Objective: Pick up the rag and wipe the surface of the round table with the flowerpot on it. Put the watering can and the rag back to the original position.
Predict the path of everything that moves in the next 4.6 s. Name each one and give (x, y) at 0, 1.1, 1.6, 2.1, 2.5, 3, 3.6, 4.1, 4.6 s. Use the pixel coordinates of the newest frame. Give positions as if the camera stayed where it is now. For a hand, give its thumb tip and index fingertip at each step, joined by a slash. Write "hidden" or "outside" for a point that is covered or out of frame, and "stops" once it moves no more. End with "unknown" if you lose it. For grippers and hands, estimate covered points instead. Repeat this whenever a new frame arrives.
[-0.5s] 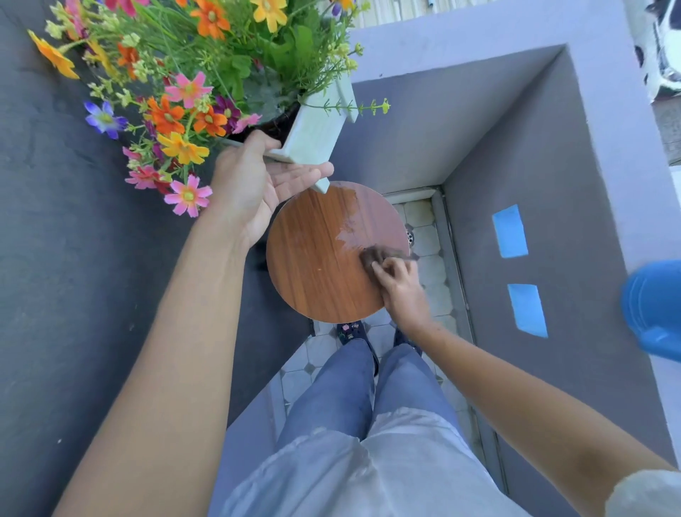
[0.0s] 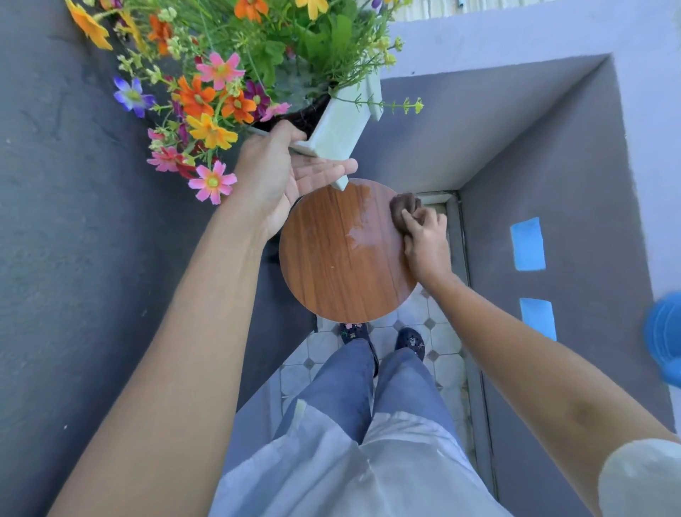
white flowerpot with colorful flowers: (275, 66) (258, 67) (260, 71) (285, 112) (320, 196) (351, 245) (359, 252) (351, 251) (351, 251)
brown rag: (404, 210) (299, 247) (275, 259) (368, 241) (419, 240) (441, 293) (503, 336) outside outside
left hand: (305, 141)/(320, 143) (286, 123)/(292, 126) (292, 128)/(296, 130) (322, 171)/(332, 174) (363, 249)/(368, 249) (399, 285)/(431, 287) (409, 287)/(421, 287) outside outside
right hand: (415, 237)/(406, 215) (318, 266)/(301, 250) (294, 279)/(267, 264) (382, 268)/(365, 244) (432, 267)/(419, 247) (450, 304)/(439, 288) (503, 338)/(505, 313) outside unknown

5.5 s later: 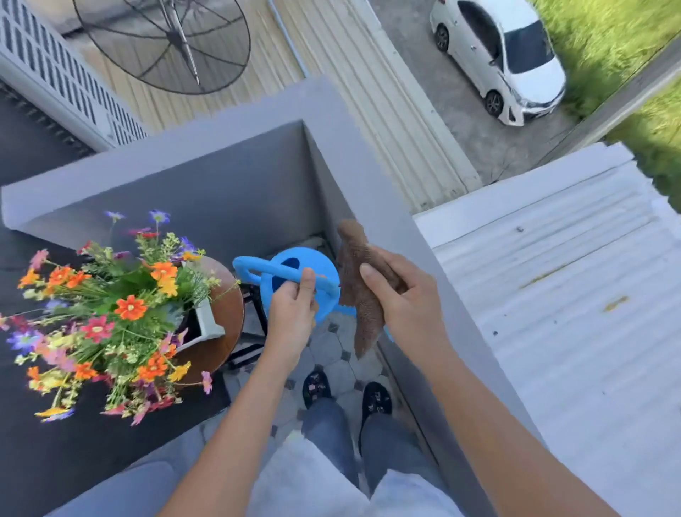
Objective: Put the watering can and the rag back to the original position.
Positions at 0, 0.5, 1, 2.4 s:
brown rag: (362, 282) (325, 310) (335, 317) (301, 300)
blue watering can: (301, 282) (307, 303) (312, 305) (308, 317)
left hand: (305, 265)/(310, 294) (305, 292)/(309, 308) (309, 299)/(316, 311) (297, 306)/(287, 302)
right hand: (366, 269)/(363, 251) (326, 307)/(329, 300) (334, 313)/(336, 306) (314, 315)/(311, 304)

